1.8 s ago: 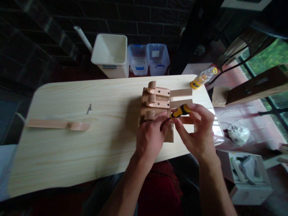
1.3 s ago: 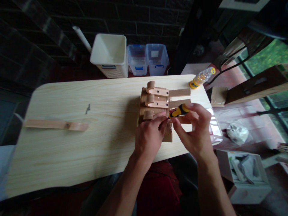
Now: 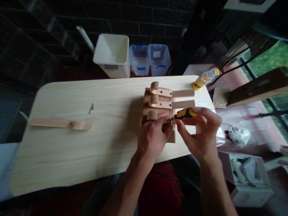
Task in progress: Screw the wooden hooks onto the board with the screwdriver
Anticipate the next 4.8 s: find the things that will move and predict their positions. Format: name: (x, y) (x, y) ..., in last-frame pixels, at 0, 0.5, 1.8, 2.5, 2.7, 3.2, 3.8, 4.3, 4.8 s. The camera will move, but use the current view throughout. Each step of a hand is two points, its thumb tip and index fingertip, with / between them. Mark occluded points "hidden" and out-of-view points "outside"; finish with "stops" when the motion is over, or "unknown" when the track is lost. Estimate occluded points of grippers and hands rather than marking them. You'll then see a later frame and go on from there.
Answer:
right hand: (177, 125)/(194, 110) (180, 124)/(193, 111) (178, 124)/(189, 109) (179, 122)/(188, 108) (177, 122)/(188, 108) (177, 124)/(191, 107) stops

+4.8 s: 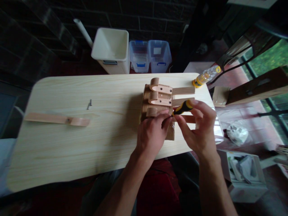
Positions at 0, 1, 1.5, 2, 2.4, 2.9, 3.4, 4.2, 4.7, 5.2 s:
right hand: (176, 121)/(191, 103) (178, 120)/(192, 102) (176, 122)/(191, 103) (175, 121)/(187, 104) (176, 122)/(190, 103) (176, 120)/(191, 101) (176, 120)/(192, 102) (175, 120)/(184, 99) (175, 119)/(185, 99) (177, 120)/(188, 100)

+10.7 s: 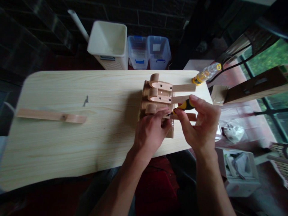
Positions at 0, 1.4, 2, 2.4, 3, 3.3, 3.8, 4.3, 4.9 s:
right hand: (177, 115)/(192, 99) (181, 115)/(190, 98) (177, 113)/(193, 103) (179, 115)/(185, 94) (177, 114)/(183, 95) (176, 114)/(187, 96) (181, 114)/(187, 96) (177, 114)/(186, 98) (177, 114)/(182, 98)

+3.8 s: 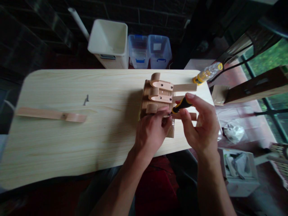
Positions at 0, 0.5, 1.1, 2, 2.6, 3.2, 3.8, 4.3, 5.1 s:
right hand: (182, 114)/(188, 96) (178, 114)/(187, 98) (178, 114)/(183, 97) (178, 114)/(186, 94) (178, 114)/(187, 94) (179, 115)/(186, 91) (173, 113)/(177, 96) (176, 114)/(179, 93) unknown

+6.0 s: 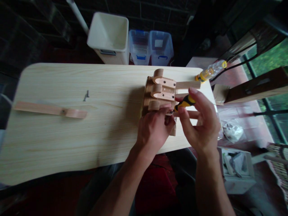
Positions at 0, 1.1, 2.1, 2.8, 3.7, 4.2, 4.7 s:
right hand: (180, 113)/(192, 91) (181, 113)/(194, 90) (176, 112)/(185, 93) (178, 113)/(194, 90) (182, 114)/(194, 93) (184, 112)/(197, 91) (188, 110)/(193, 91)

